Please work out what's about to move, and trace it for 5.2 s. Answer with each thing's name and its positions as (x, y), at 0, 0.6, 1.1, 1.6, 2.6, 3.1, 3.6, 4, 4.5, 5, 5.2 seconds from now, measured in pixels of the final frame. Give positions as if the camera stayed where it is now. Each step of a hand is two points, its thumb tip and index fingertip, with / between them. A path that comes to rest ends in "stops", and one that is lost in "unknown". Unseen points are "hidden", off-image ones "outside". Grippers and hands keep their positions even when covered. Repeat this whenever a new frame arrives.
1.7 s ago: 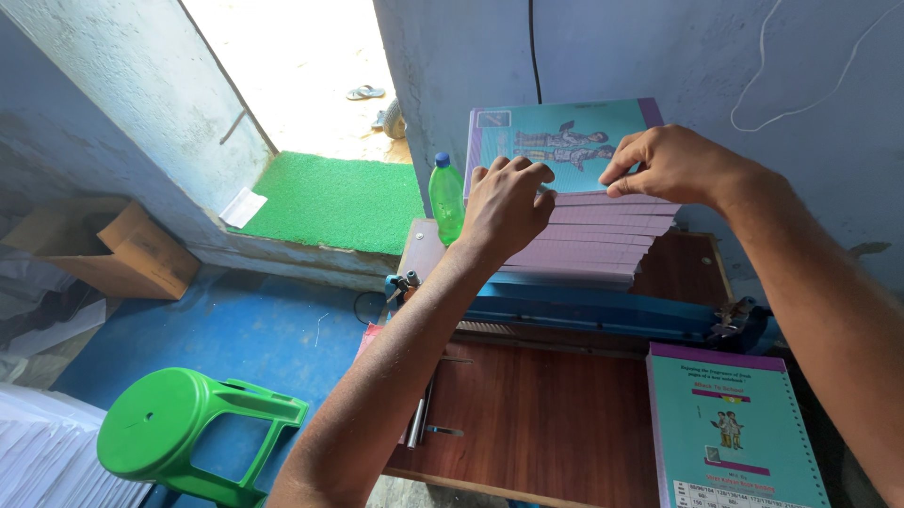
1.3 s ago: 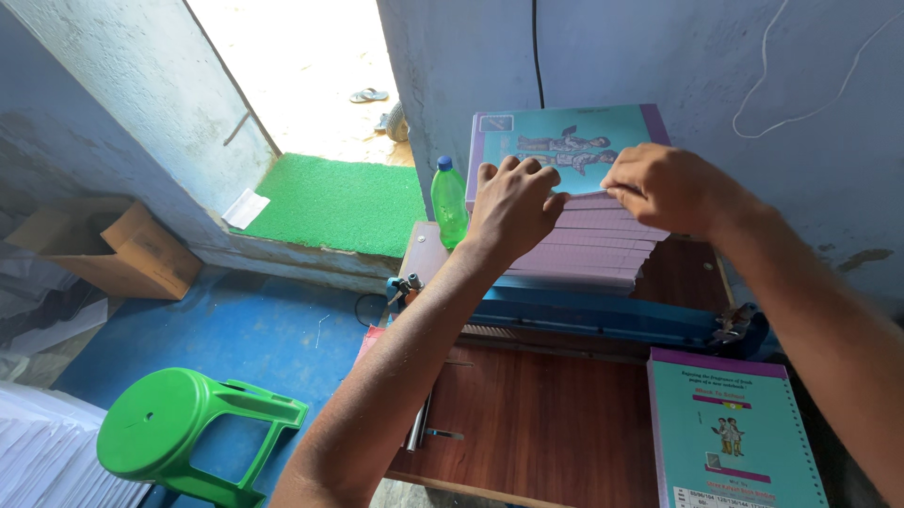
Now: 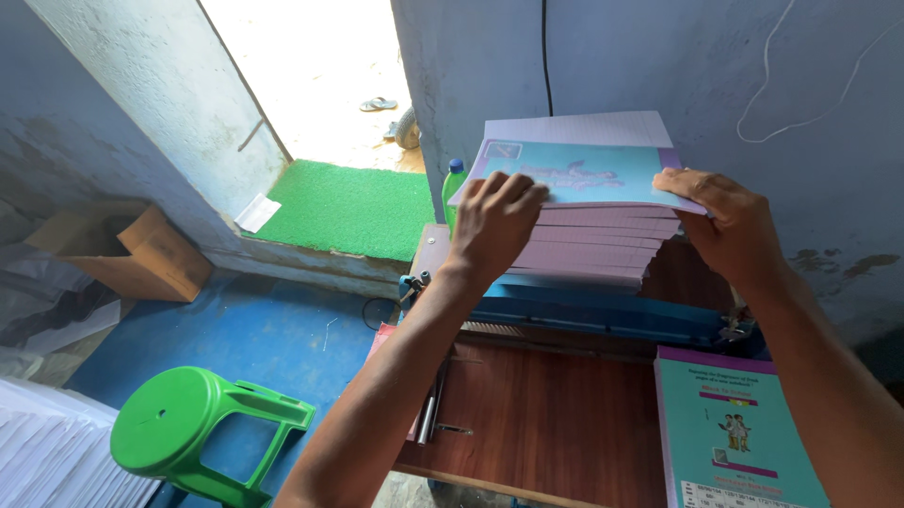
bunch of lined sheets with teal cover: (576, 175) (587, 185) (549, 323) (547, 373) (546, 368) (546, 369) (546, 369) (547, 380) (543, 390) (538, 398) (539, 399)
left hand: (535, 200)/(541, 193) (478, 174)/(466, 158) (473, 299)/(469, 293) (484, 361)/(481, 356) (474, 359)/(476, 353) (474, 358)/(476, 353) (474, 359)/(479, 356) (474, 372)/(475, 365) (463, 410)/(479, 389) (461, 424)/(479, 408) (459, 426)/(479, 410)
right hand: (672, 198)/(663, 180) (715, 185)/(719, 178) (647, 325)/(641, 329) (615, 378)/(619, 379) (621, 370)/(617, 366) (620, 372)/(617, 370) (646, 370)/(634, 365) (644, 373)/(637, 378) (629, 418)/(628, 416) (623, 438)/(630, 432) (620, 441)/(630, 433)

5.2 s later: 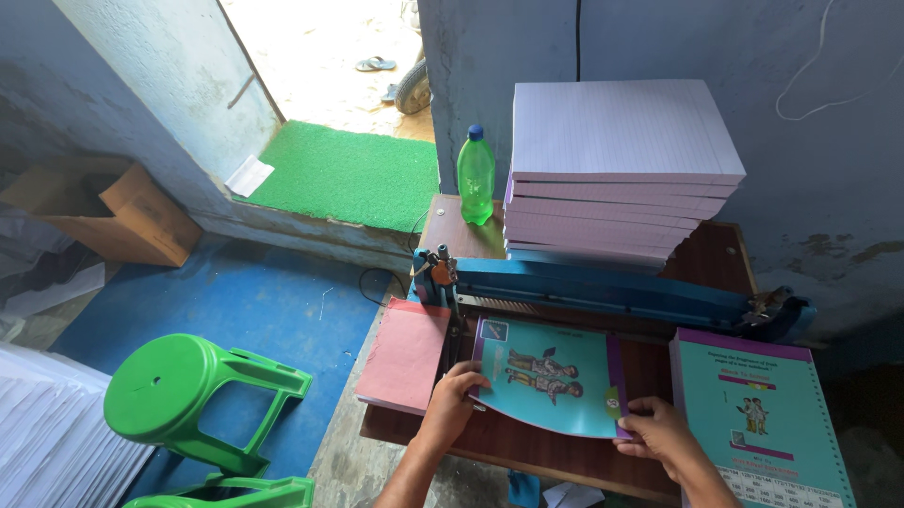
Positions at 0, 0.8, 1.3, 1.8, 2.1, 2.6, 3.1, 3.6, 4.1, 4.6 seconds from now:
bunch of lined sheets with teal cover: (547, 375) (544, 368) (538, 363) (532, 361) (533, 359) stops
left hand: (466, 401)/(487, 386) (470, 387)/(486, 372) (485, 398)/(485, 386) (486, 396)/(486, 392) (487, 393)/(490, 394) (500, 392)/(500, 387) (500, 392)/(498, 391) (510, 395)/(510, 398) (514, 396)/(503, 403) (515, 394)/(509, 397)
right hand: (624, 418)/(633, 410) (620, 409)/(624, 402) (612, 398)/(616, 384) (603, 395)/(610, 382) (580, 417)/(594, 379) (587, 419)/(600, 369) (589, 418)/(605, 368) stops

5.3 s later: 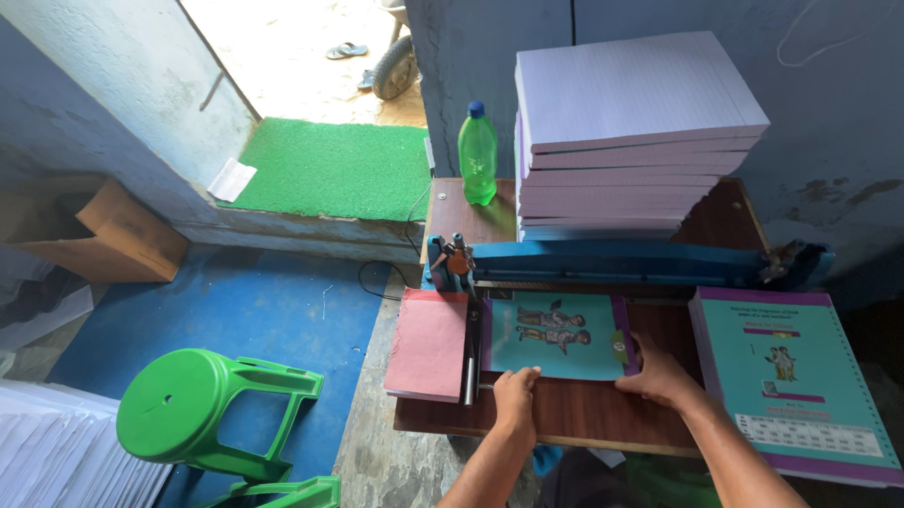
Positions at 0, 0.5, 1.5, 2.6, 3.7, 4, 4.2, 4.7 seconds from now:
bunch of lined sheets with teal cover: (555, 334) (555, 334) (550, 349) (548, 356) (640, 335) (655, 301) (653, 315) (750, 383)
left hand: (536, 370)/(528, 378) (535, 371)/(527, 381) (498, 394)/(504, 397) (513, 404)/(511, 415) (568, 367)/(590, 329) (597, 311)/(601, 298) (598, 305)/(599, 295) (680, 363)/(672, 366)
right hand: (618, 384)/(627, 336) (616, 385)/(628, 335) (615, 374)/(614, 381) (615, 388)/(609, 391) (647, 358)/(634, 349) (660, 336)/(653, 324) (694, 342)/(687, 333) (797, 396)/(797, 392)

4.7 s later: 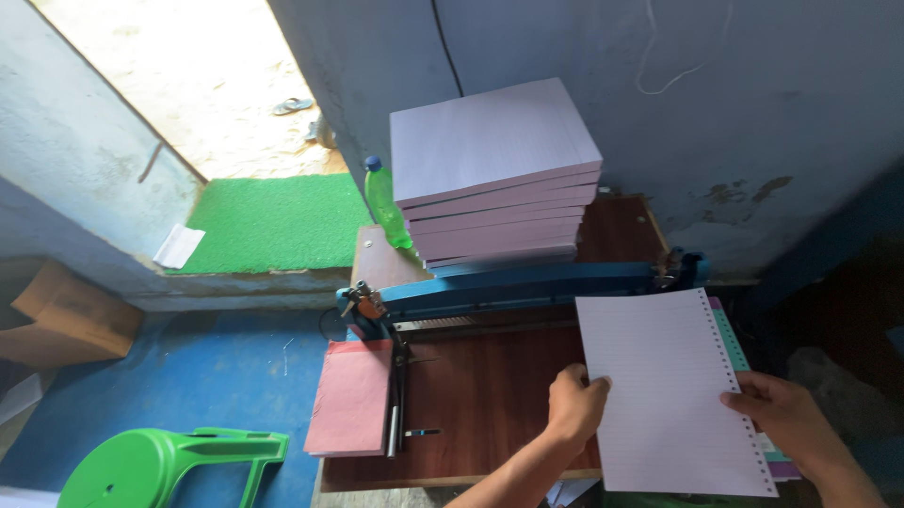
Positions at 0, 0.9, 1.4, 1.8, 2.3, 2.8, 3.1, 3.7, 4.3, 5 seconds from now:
bunch of lined sheets with teal cover: (667, 391) (691, 390) (689, 392) (689, 391) (690, 391) (686, 380) stops
left hand: (604, 379)/(599, 382) (639, 388)/(630, 394) (641, 398)/(632, 397) (665, 389)/(637, 377) (665, 380)/(643, 376) (577, 337)/(578, 339) (534, 253)/(536, 250) (507, 190)/(500, 174) (506, 179)/(497, 175) (497, 182)/(503, 171)
right hand: (723, 394)/(726, 389) (747, 396)/(758, 384) (744, 397)/(755, 390) (755, 357)/(737, 386) (729, 363)/(746, 382) (703, 268)/(720, 266) (601, 190)/(609, 171) (558, 172)/(555, 162) (558, 166)/(558, 160) (545, 184)/(551, 175)

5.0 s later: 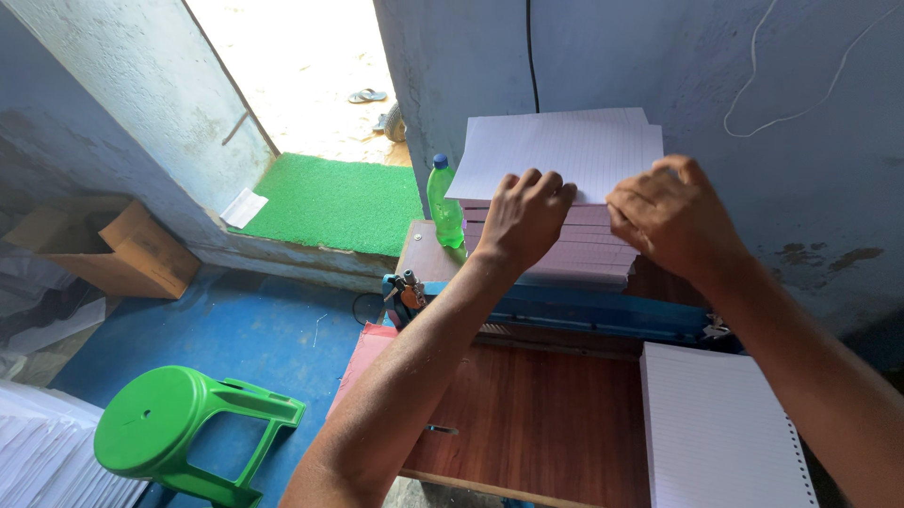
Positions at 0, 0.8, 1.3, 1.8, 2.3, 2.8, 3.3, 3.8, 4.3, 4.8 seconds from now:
bunch of white lined sheets: (558, 161) (573, 191) (587, 192) (540, 328) (538, 383) (538, 380) (538, 372) (536, 373) (537, 378) (539, 385)
left hand: (558, 199)/(566, 189) (497, 208)/(496, 199) (466, 180)/(449, 172) (461, 306)/(462, 308) (462, 374)/(467, 363) (463, 372)/(461, 353) (460, 367)/(468, 361) (459, 370)/(459, 353) (457, 374)/(464, 365) (454, 381)/(463, 372)
right hand: (607, 209)/(615, 201) (668, 212)/(652, 196) (709, 203)/(715, 193) (639, 339)/(637, 344) (606, 390)/(606, 381) (615, 381)/(611, 361) (617, 380)/(609, 385) (621, 381)/(613, 377) (639, 387)/(633, 378) (642, 381)/(635, 383)

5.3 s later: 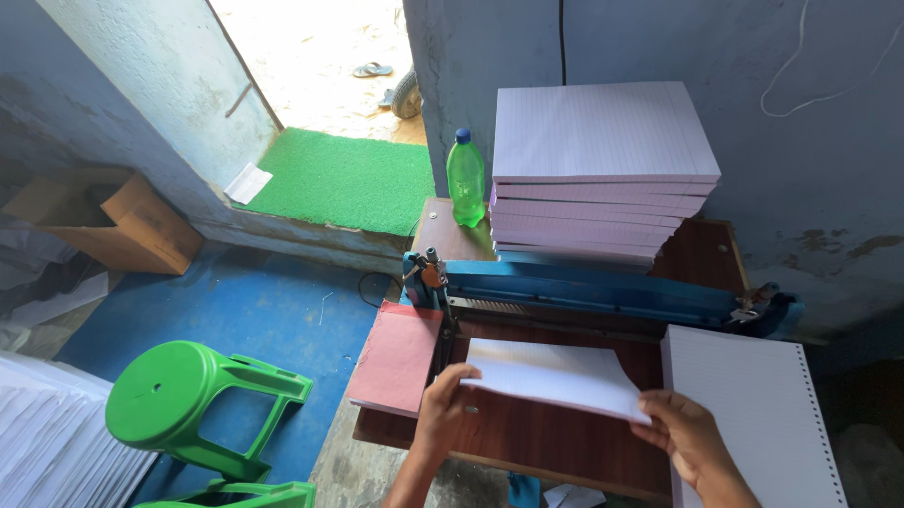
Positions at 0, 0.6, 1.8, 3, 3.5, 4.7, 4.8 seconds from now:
bunch of white lined sheets: (551, 375) (549, 372) (530, 363) stops
left hand: (467, 395)/(477, 377) (470, 385)/(478, 373) (486, 400)/(482, 393) (484, 400)/(489, 397) (485, 398)/(488, 401) (507, 398)/(514, 401) (505, 399)/(512, 401)
right hand: (645, 401)/(640, 401) (631, 409)/(634, 405) (604, 397)/(608, 387) (577, 414)/(595, 390) (583, 403)/(597, 388) (594, 397)/(602, 382) (596, 396)/(604, 383)

